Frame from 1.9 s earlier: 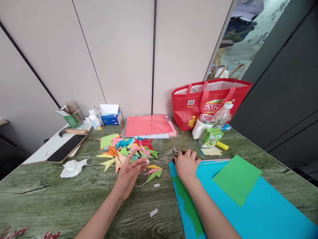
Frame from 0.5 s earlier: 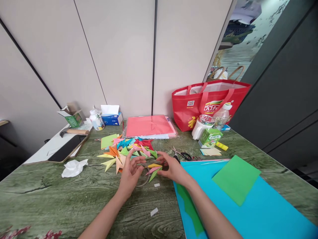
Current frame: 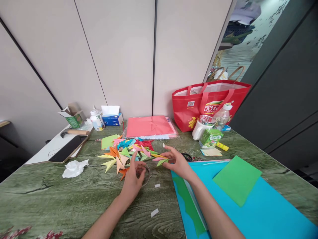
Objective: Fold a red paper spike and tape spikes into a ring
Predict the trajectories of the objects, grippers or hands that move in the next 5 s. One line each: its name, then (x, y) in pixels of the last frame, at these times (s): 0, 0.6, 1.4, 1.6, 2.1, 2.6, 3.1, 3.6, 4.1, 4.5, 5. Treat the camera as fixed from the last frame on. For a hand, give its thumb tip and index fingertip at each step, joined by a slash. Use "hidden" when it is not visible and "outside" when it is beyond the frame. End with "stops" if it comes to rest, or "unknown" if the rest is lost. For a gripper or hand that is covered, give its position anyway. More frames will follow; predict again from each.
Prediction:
joined yellow, pink and green paper spikes: (160, 159) (145, 166) (140, 163) (144, 166) (148, 167) (148, 168) (149, 168) (145, 165) (143, 165) (143, 165) (144, 167)
small white tape piece: (163, 145) (158, 153) (150, 165) (151, 171) hidden hidden hidden (150, 171) stops
left hand: (146, 170)/(139, 151) (151, 172)/(136, 151) (146, 167)/(130, 151) (149, 170)/(134, 152) (151, 173)/(136, 153) (152, 174)/(137, 153) (152, 175)/(137, 154) (149, 170)/(135, 153) (149, 170)/(133, 155) (149, 170)/(135, 153) (149, 172)/(138, 152)
right hand: (163, 164)/(163, 148) (153, 169)/(150, 157) (151, 166)/(153, 171) (154, 170)/(155, 173) (153, 174)/(155, 175) (152, 174)/(155, 175) (153, 176)/(157, 176) (150, 171)/(151, 165) (152, 170)/(152, 173) stops

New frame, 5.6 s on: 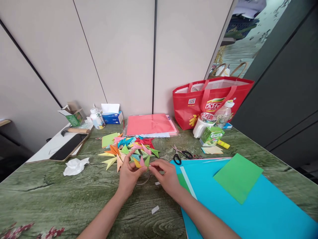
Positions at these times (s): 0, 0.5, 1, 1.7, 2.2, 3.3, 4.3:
joined yellow, pink and green paper spikes: (142, 163) (140, 162) (140, 159) (144, 163) (143, 162) (143, 162) (131, 156)
left hand: (148, 168)/(135, 149) (146, 165)/(133, 149) (144, 164)/(134, 149) (149, 168)/(137, 152) (149, 168)/(136, 152) (149, 168)/(136, 151) (137, 159)/(122, 147)
right hand: (150, 168)/(149, 168) (156, 159)/(157, 169) (143, 189)/(142, 194) (152, 168)/(151, 168) (152, 167)/(150, 169) (152, 164)/(153, 168) (149, 164)/(149, 164)

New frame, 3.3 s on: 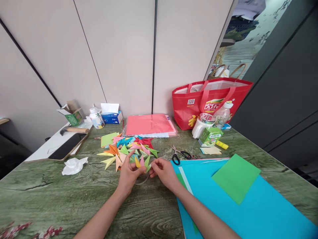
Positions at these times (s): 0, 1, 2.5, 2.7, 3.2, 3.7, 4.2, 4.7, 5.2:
joined yellow, pink and green paper spikes: (142, 162) (130, 156) (136, 158) (138, 159) (141, 160) stops
left hand: (148, 168)/(135, 150) (136, 159)/(121, 147) (142, 164)/(138, 151) (144, 165)/(139, 152) (146, 165)/(134, 151) stops
right hand: (151, 163)/(152, 168) (148, 164)/(148, 164) (149, 166)/(147, 160) (150, 165)/(149, 162) (150, 165)/(150, 162) (148, 168)/(150, 162) (150, 164)/(146, 161) (148, 167)/(147, 163) (148, 167)/(147, 164)

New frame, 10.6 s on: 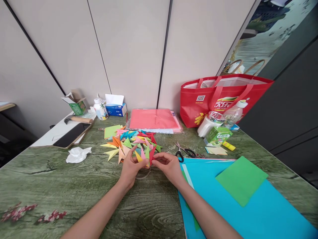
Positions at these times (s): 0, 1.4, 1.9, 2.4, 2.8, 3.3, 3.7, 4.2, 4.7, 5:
joined yellow, pink and green paper spikes: (143, 155) (144, 156) (145, 158) (145, 157) (143, 156) (145, 160) (147, 161) (144, 163) (144, 155) (144, 155)
red paper spike: (152, 155) (152, 157) (154, 158) (154, 157) (153, 156) (156, 160) (159, 162) (143, 175) (152, 158) (152, 157)
small white tape piece: hidden hidden hidden hidden hidden hidden hidden hidden (160, 153) (154, 163)
left hand: (149, 160)/(138, 146) (150, 161)/(137, 145) (151, 161)/(138, 146) (152, 161)/(140, 146) (152, 163)/(139, 146) (153, 167)/(141, 147) (156, 169)/(142, 145) (143, 179)/(152, 149) (151, 162)/(139, 141) (152, 162)/(138, 143)
right hand: (152, 162)/(153, 159) (151, 164)/(155, 161) (151, 164)/(155, 159) (151, 165)/(154, 161) (151, 163)/(154, 160) (150, 164)/(154, 166) (150, 165)/(154, 167) (157, 155)/(154, 152) (164, 151)/(162, 155) (155, 160)/(157, 165)

